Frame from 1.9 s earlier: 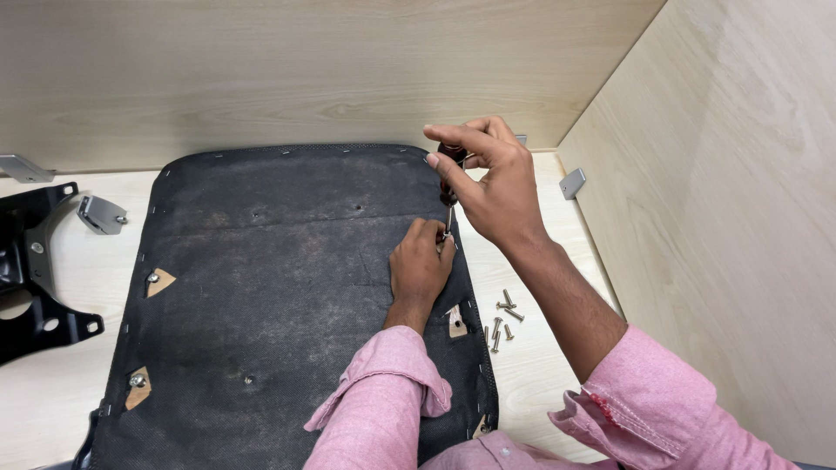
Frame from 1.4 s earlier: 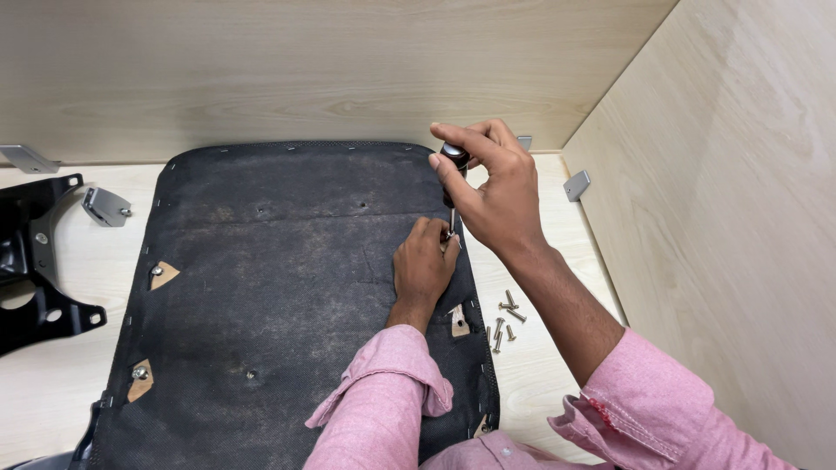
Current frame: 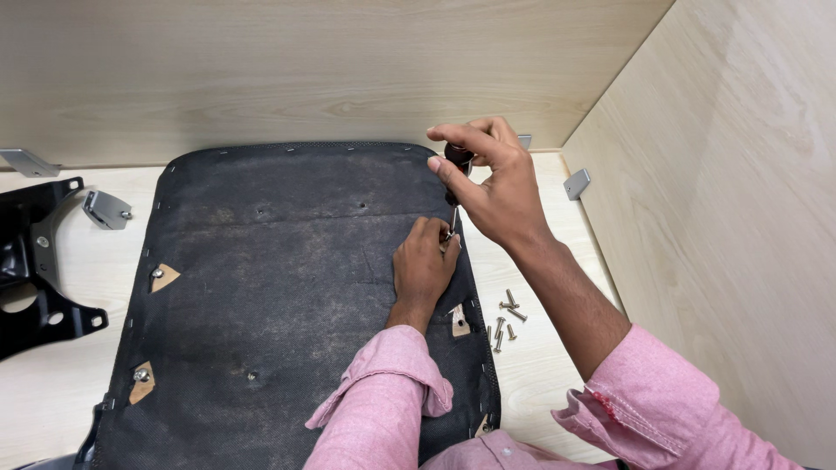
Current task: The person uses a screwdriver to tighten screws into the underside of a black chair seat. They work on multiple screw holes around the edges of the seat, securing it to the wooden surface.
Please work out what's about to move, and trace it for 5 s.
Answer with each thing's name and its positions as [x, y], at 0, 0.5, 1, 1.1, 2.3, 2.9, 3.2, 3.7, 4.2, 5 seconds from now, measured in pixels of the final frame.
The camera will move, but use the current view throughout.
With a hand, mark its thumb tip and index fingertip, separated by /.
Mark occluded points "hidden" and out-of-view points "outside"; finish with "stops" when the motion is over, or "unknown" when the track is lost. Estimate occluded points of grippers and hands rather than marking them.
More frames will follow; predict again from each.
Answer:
right hand: [435, 165]/[432, 138] [453, 164]/[445, 127] [459, 161]/[457, 131] [454, 162]/[455, 132] [456, 157]/[455, 128] [468, 151]/[466, 121] [466, 152]/[461, 125] [466, 154]/[452, 125] [458, 154]/[451, 123] [431, 171]/[437, 136]

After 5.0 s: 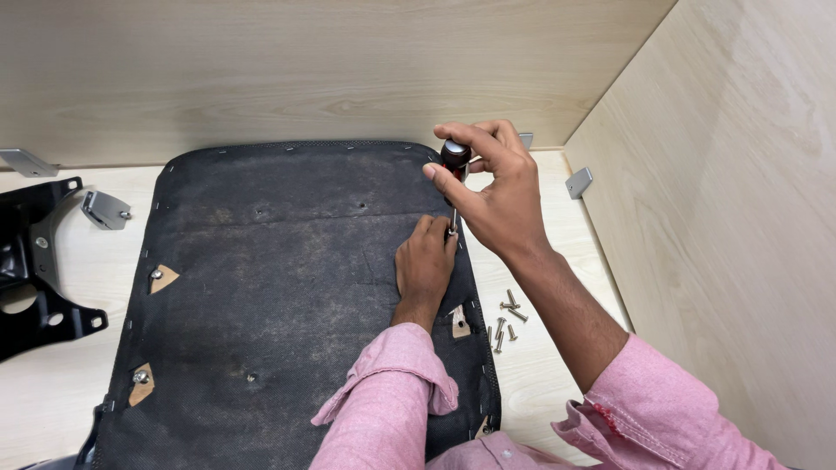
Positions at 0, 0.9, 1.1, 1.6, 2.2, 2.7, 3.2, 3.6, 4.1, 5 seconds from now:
black and red screwdriver: [455, 181] [456, 187] [457, 185] [453, 187] [455, 184] [461, 187] stops
right hand: [432, 169]/[438, 133] [442, 161]/[441, 134] [452, 154]/[447, 124] [442, 166]/[439, 128] [448, 169]/[440, 133] [453, 164]/[448, 130] [447, 170]/[451, 124] [468, 182]/[443, 153] [448, 185]/[461, 155] [466, 176]/[459, 129]

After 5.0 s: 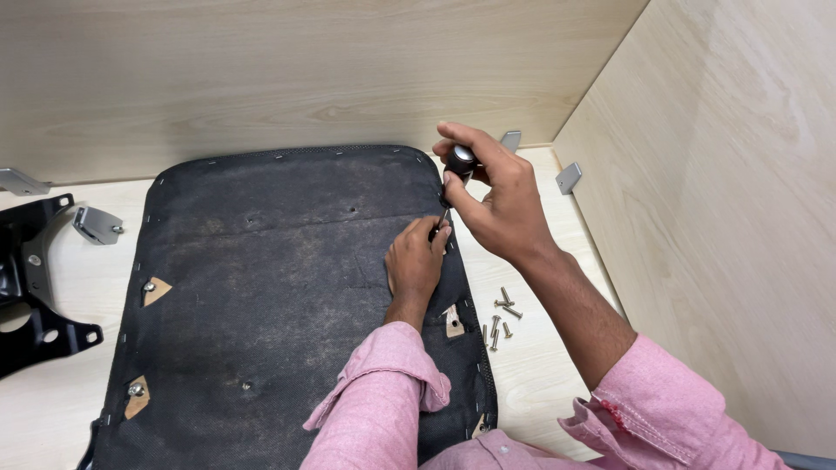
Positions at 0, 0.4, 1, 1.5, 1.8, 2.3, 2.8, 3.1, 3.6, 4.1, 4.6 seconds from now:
black and red screwdriver: [451, 188] [446, 186] [438, 191] [429, 193] [431, 193] [443, 191] [451, 190] [452, 186] [445, 185] [434, 196] [434, 198]
right hand: [450, 174]/[440, 128] [433, 177]/[438, 118] [425, 181]/[420, 136] [425, 193]/[400, 160] [419, 192]/[404, 156] [435, 181]/[430, 137] [439, 171]/[439, 136] [454, 164]/[452, 114] [444, 167]/[438, 119] [415, 190]/[405, 157] [429, 192]/[405, 153]

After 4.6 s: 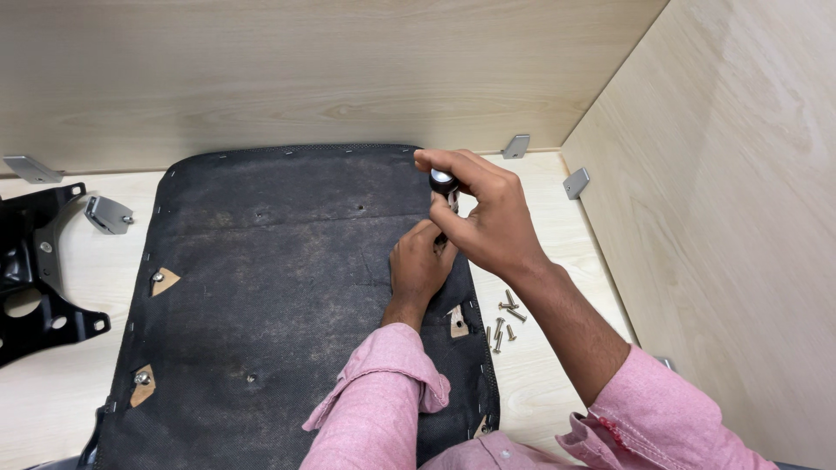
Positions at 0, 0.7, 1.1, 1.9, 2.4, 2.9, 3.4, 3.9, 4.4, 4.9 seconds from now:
black and red screwdriver: [444, 200] [457, 194] [460, 186] [465, 188] [459, 185] [456, 194] stops
right hand: [438, 194]/[416, 154] [445, 179]/[444, 136] [463, 171]/[459, 126] [467, 169]/[465, 126] [458, 166]/[452, 127] [451, 183]/[434, 144] [449, 182]/[440, 145] [456, 181]/[444, 143] [444, 181]/[451, 143] [445, 185]/[444, 152]

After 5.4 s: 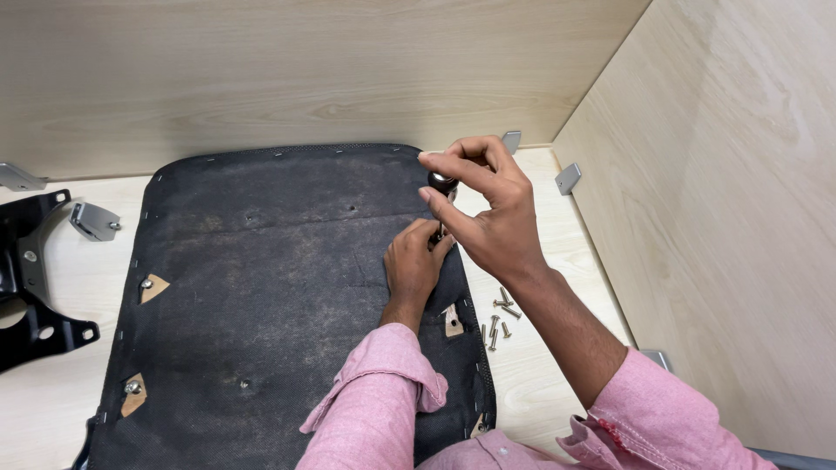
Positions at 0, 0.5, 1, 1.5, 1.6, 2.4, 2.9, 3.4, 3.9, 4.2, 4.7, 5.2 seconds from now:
black and red screwdriver: [441, 198] [435, 197] [439, 199] [447, 193] [449, 193] [444, 192] [438, 195] [434, 198] [466, 188] [500, 187] [513, 220] [516, 208]
left hand: [454, 238]/[441, 237] [453, 238]/[442, 233] [455, 239]/[444, 232] [455, 238]/[444, 234] [456, 237]/[445, 236] [453, 235]/[445, 231] [453, 236]/[444, 232] [450, 235]/[439, 233] [449, 238]/[445, 231] [446, 239]/[434, 239] [452, 228]/[434, 224] [444, 226]/[424, 227]
right hand: [426, 194]/[424, 160] [423, 195]/[418, 160] [432, 194]/[413, 165] [439, 174]/[429, 146] [447, 176]/[431, 147] [426, 184]/[427, 151] [419, 189]/[419, 154] [428, 196]/[411, 164] [471, 169]/[466, 142] [536, 152]/[539, 135] [576, 205]/[569, 213] [568, 223]/[558, 230]

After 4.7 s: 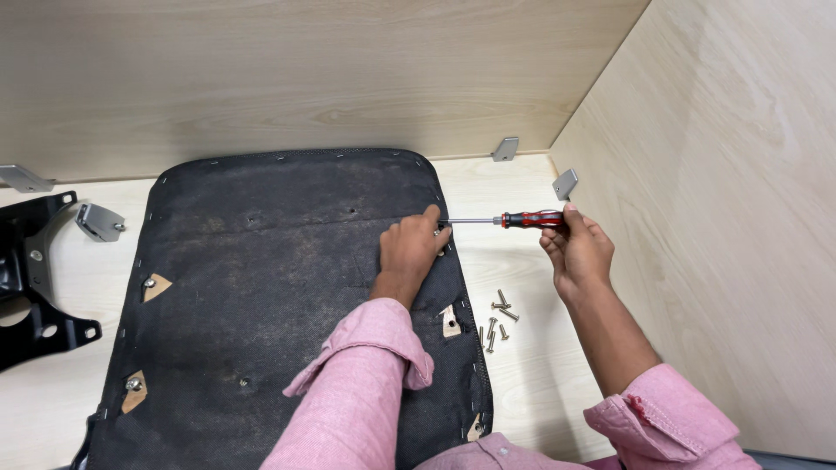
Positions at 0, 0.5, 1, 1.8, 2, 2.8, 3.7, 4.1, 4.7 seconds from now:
black and red screwdriver: [509, 221] [513, 210] [501, 213] [494, 218] [492, 219] [527, 201] [526, 225] [523, 236] [508, 251]
silver screw: [439, 232] hidden hidden hidden hidden [472, 221] [485, 259] [487, 267] [487, 283]
left hand: [449, 230]/[432, 226] [441, 228]/[422, 228] [446, 236]/[446, 227] [448, 240]/[435, 226] [452, 236]/[437, 222] [471, 213]/[469, 227] [486, 249]/[485, 249] [465, 256]/[468, 237] [464, 254]/[467, 234]
right hand: [572, 206]/[566, 214] [564, 224]/[555, 230] [553, 220]/[546, 228] [544, 222]/[542, 231] [543, 222]/[541, 232] [517, 242]/[515, 221] [487, 266]/[509, 268] [488, 278]/[507, 279] [492, 293]/[500, 294]

